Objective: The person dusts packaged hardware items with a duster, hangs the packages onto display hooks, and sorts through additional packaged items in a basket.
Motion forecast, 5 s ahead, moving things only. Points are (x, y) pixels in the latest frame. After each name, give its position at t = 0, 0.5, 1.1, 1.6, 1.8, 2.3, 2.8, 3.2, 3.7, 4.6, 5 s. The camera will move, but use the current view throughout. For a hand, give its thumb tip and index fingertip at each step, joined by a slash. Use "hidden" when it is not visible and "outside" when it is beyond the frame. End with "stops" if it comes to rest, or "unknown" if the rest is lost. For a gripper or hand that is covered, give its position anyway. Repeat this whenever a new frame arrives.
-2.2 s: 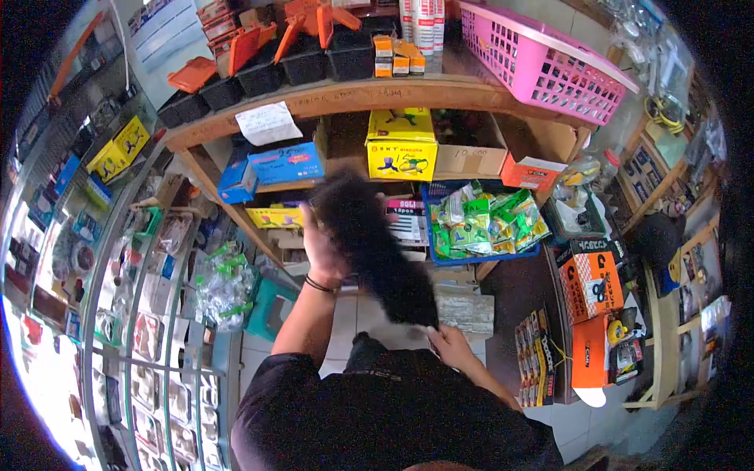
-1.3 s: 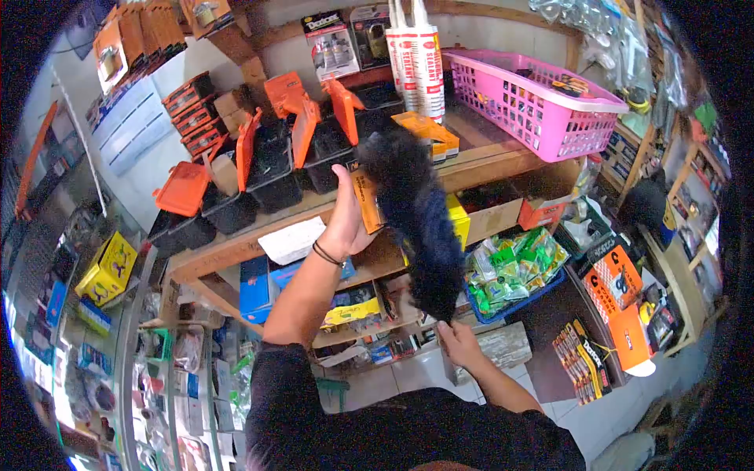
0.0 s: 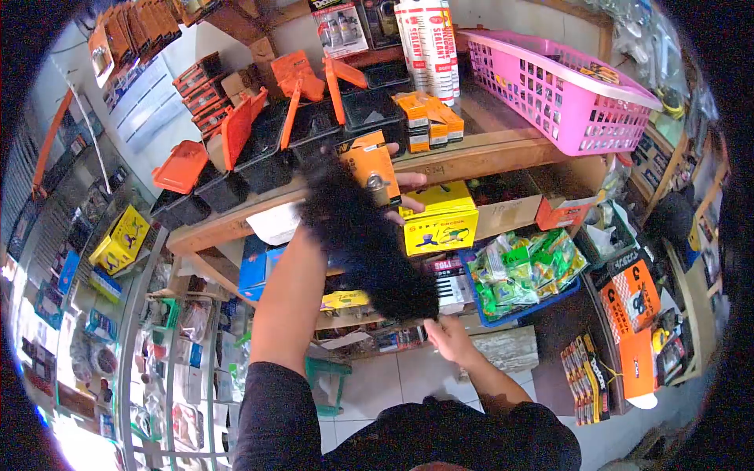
black feather duster: (365, 241) (360, 241) (350, 241) (371, 225) (406, 207) (364, 238) (365, 240) (399, 209) (372, 234) (389, 222) (384, 228)
orange hardware package: (369, 171) (373, 169) (363, 171) (359, 166) (347, 185) (356, 171) (361, 169) (357, 184) (370, 169) hidden hidden
left hand: (325, 147)/(402, 156) (333, 141)/(403, 145) (316, 147)/(397, 149) (328, 147)/(392, 147) (308, 149)/(374, 149) (316, 155)/(382, 144) (306, 153)/(388, 149) (326, 150)/(375, 148) (310, 150)/(398, 151) (314, 151)/(385, 150) (326, 147)/(397, 151)
right hand: (425, 324)/(431, 337) (417, 322)/(428, 336) (416, 319)/(423, 335) (406, 324)/(411, 341) (411, 317)/(412, 333) (414, 318)/(416, 328) (418, 323)/(424, 338) (427, 312)/(429, 331) (420, 322)/(425, 337) (423, 319)/(430, 333) (417, 327)/(424, 343)

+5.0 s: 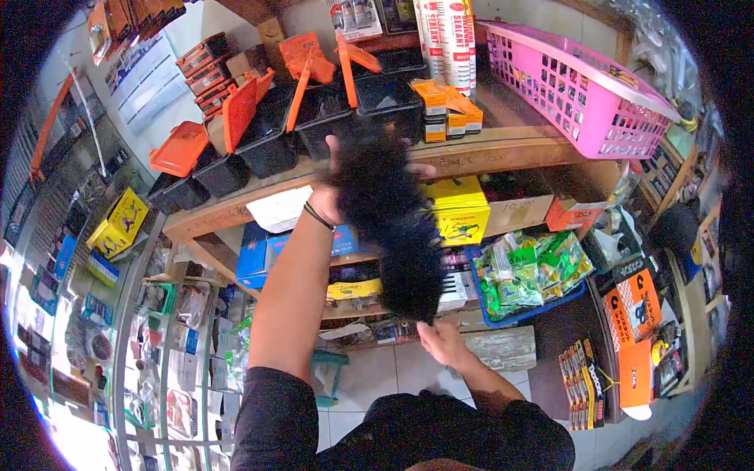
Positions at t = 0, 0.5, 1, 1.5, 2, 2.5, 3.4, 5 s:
black feather duster: (391, 220) (425, 203) (401, 213) (368, 232) (370, 236) (394, 219) (376, 237) (432, 206)
orange hardware package: hidden (366, 171) (372, 166) (379, 160) (379, 161) (378, 162) (375, 164) (368, 168)
left hand: (336, 130)/(412, 140) (325, 138)/(384, 134) (327, 135)/(385, 134) (330, 134)/(411, 135) (337, 132)/(418, 148) (315, 134)/(399, 136) (328, 134)/(408, 141) (326, 139)/(386, 133)
right hand: (421, 325)/(427, 342) (428, 312)/(429, 329) (434, 308)/(436, 326) (427, 316)/(429, 325) (423, 324)/(428, 334) (421, 324)/(427, 337) (441, 320)/(445, 334) (442, 316)/(444, 333)

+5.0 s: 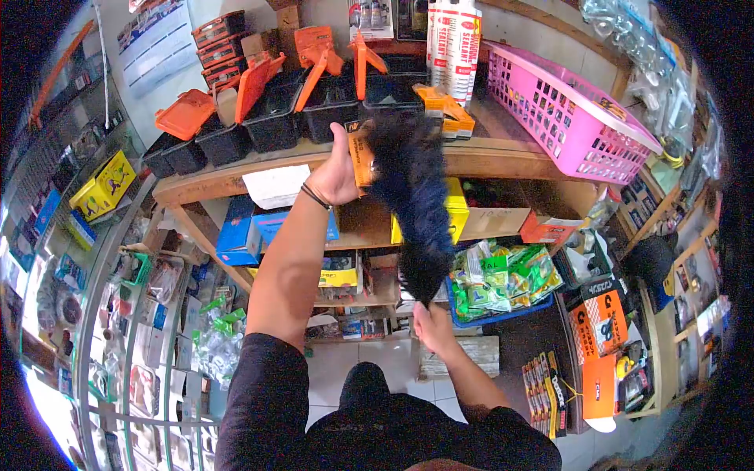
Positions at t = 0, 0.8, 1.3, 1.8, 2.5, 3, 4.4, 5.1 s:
black feather duster: (416, 203) (413, 199) (366, 222) (371, 222) (397, 200) (373, 209) (378, 214) (419, 214)
orange hardware package: (364, 157) (362, 158) (372, 153) (373, 148) (376, 148) (377, 148) (382, 150) (376, 154)
left hand: (329, 125)/(385, 127) (334, 125)/(380, 126) (329, 123)/(405, 130) (324, 120)/(405, 134) (328, 121)/(389, 128) (332, 123)/(397, 129) (345, 125)/(410, 142) (350, 117)/(408, 137)
right hand: (415, 307)/(416, 325) (410, 306)/(409, 322) (410, 307)/(416, 325) (403, 312)/(409, 328) (410, 302)/(412, 320) (407, 304)/(410, 324) (401, 312)/(401, 336) (403, 320)/(403, 341)

